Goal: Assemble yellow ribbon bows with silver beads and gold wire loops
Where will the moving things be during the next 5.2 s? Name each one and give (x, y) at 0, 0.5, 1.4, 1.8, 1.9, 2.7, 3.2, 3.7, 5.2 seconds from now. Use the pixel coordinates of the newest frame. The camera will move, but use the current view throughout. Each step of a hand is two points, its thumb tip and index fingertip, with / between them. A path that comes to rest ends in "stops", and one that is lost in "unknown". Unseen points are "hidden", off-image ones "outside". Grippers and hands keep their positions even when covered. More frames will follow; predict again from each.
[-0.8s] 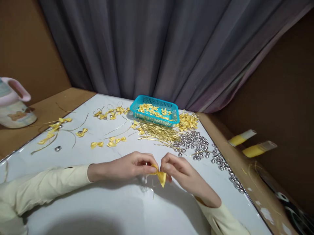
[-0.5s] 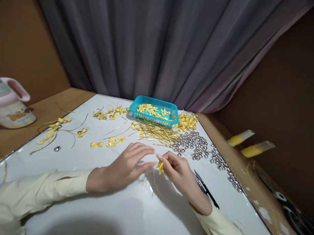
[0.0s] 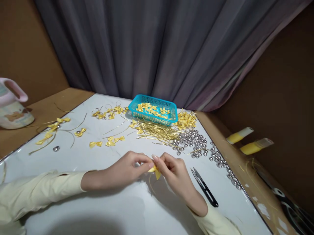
yellow ribbon bow: (156, 172) (156, 174) (158, 176) (156, 179) (158, 172) (155, 172) (174, 161) (173, 164) (152, 158)
silver bead: hidden hidden hidden hidden hidden (180, 154) (180, 154) (182, 152) (201, 125)
left hand: (154, 165)/(155, 174) (155, 169)/(156, 174) (157, 172)/(158, 176) (155, 174)/(156, 179) (155, 172)/(156, 178) (153, 168)/(154, 174) (175, 158)/(174, 162) (175, 160)/(183, 158) (149, 153)/(150, 159)
right hand: (154, 158)/(161, 172) (156, 157)/(166, 171) (156, 156)/(167, 176) (201, 128)/(206, 145) (201, 128)/(207, 144) (186, 153)/(186, 152) (190, 161)/(193, 165) (189, 160)/(192, 164) (201, 124)/(207, 129)

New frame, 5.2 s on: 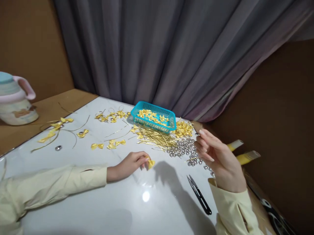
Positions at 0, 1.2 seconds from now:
yellow ribbon bow: (151, 163) (149, 155)
silver bead: (197, 134) (187, 125)
right hand: (197, 134)/(202, 138) (195, 118)/(196, 123)

